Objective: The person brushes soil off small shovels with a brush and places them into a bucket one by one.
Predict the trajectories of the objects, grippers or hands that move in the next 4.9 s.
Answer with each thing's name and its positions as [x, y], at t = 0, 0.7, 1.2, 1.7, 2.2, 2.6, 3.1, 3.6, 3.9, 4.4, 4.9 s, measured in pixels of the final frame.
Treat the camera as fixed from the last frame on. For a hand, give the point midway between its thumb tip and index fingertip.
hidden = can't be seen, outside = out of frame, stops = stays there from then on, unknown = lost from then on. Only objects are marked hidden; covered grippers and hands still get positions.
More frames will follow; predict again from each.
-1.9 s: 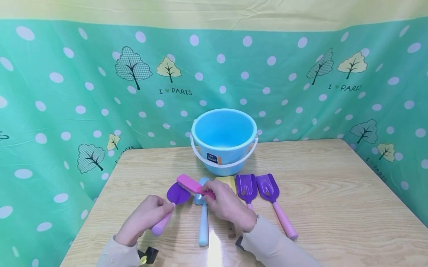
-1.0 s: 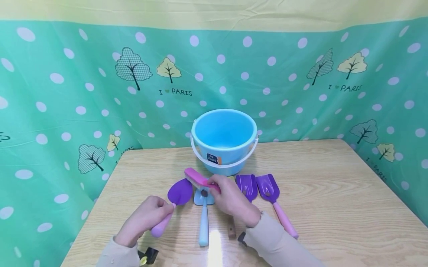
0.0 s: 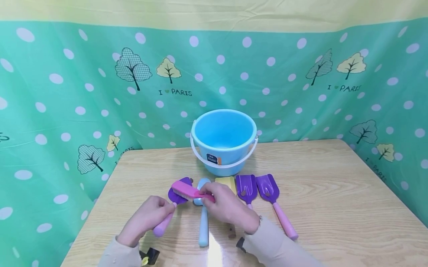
pink scrub brush: [191, 191] [199, 184] [197, 182] [196, 181] [196, 180] [193, 177] [185, 181] [186, 184] [189, 182] [192, 181] [197, 181]
pointed purple shovel with pink handle: [174, 204] [174, 204] [174, 202] [170, 199] [166, 194] [166, 192] [166, 193] [168, 194] stops
left hand: [168, 213] [169, 213] [170, 211] [165, 206] [161, 202] [158, 204] [156, 206] stops
right hand: [197, 199] [203, 194] [203, 190] [202, 190] [202, 187] [199, 186] [192, 190] [192, 193] [194, 192] [197, 190] [200, 190]

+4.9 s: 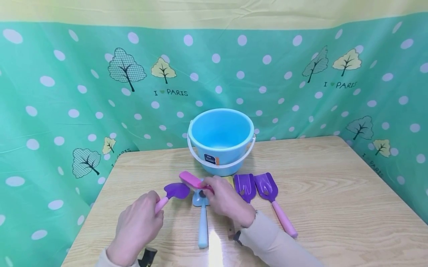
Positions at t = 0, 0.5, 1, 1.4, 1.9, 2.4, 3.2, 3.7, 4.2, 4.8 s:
pink scrub brush: [195, 182] [189, 180] [186, 183] [192, 181] [196, 180] [201, 178] [203, 183] [209, 186] [217, 191] [221, 193]
pointed purple shovel with pink handle: [166, 199] [167, 198] [166, 197] [166, 197] [166, 197] [164, 194] [159, 188] [159, 183] [161, 173] [166, 157]
left hand: [155, 211] [157, 210] [156, 210] [155, 210] [155, 210] [154, 208] [151, 199] [150, 193] [151, 183] [155, 167]
right hand: [198, 191] [195, 188] [193, 192] [197, 191] [200, 190] [204, 186] [208, 189] [217, 194] [225, 198] [229, 201]

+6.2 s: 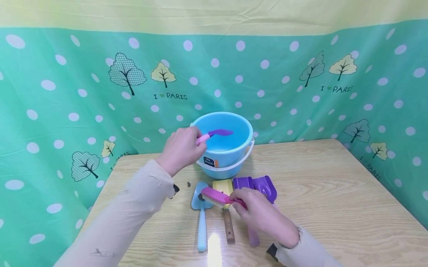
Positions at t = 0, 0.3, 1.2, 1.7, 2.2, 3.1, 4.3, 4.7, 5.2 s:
pointed purple shovel with pink handle: [208, 136] [213, 136] [221, 143] [221, 147] [216, 150] [214, 151] [205, 145] stops
left hand: [197, 144] [203, 141] [214, 140] [213, 143] [213, 147] [211, 150] [199, 134] [193, 143] [194, 162]

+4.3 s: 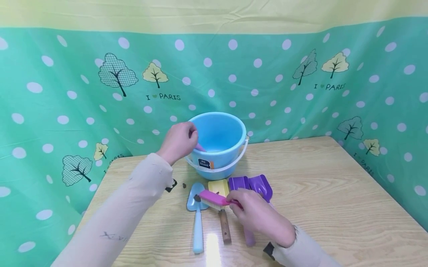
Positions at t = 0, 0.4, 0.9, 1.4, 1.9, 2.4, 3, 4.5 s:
left hand: [193, 135] [186, 144] [187, 163] [188, 186] [187, 207] [192, 216] [195, 223] [188, 230]

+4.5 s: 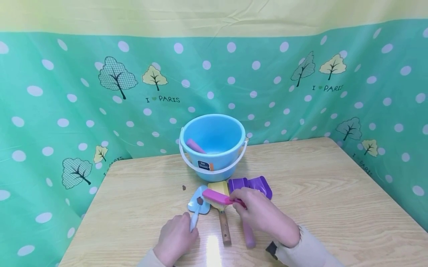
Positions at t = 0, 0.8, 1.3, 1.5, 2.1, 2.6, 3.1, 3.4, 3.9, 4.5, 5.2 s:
pink scrub brush: [221, 198] [220, 198] [219, 198] [218, 198] [211, 199] [201, 202] [194, 203] [191, 201] [192, 202] [196, 199] [201, 192]
light blue shovel: [195, 215] [193, 214] [189, 217] [188, 217] [184, 215] [183, 215] [180, 215] stops
left hand: [188, 231] [185, 227] [182, 229] [180, 228] [175, 225] [174, 225] [171, 224] [170, 224] [167, 223] [166, 225] [167, 227]
right hand: [229, 205] [228, 205] [226, 206] [226, 206] [219, 208] [211, 211] [202, 210] [199, 208] [199, 212] [202, 209] [207, 202]

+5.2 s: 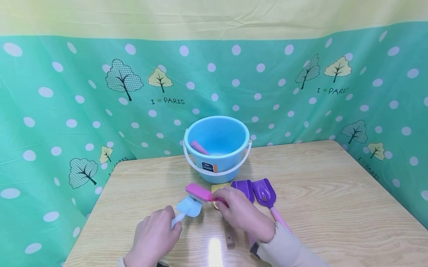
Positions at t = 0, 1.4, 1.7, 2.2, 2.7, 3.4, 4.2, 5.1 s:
pink scrub brush: [205, 194] [200, 207] [203, 202] [206, 197] [202, 203] [204, 203] [208, 197] [210, 190]
light blue shovel: [182, 215] [181, 216] [180, 217] [180, 217] [180, 217] [181, 218] [181, 219] [177, 207]
right hand: [210, 204] [205, 216] [209, 212] [213, 206] [209, 210] [209, 212] [215, 206] [216, 200]

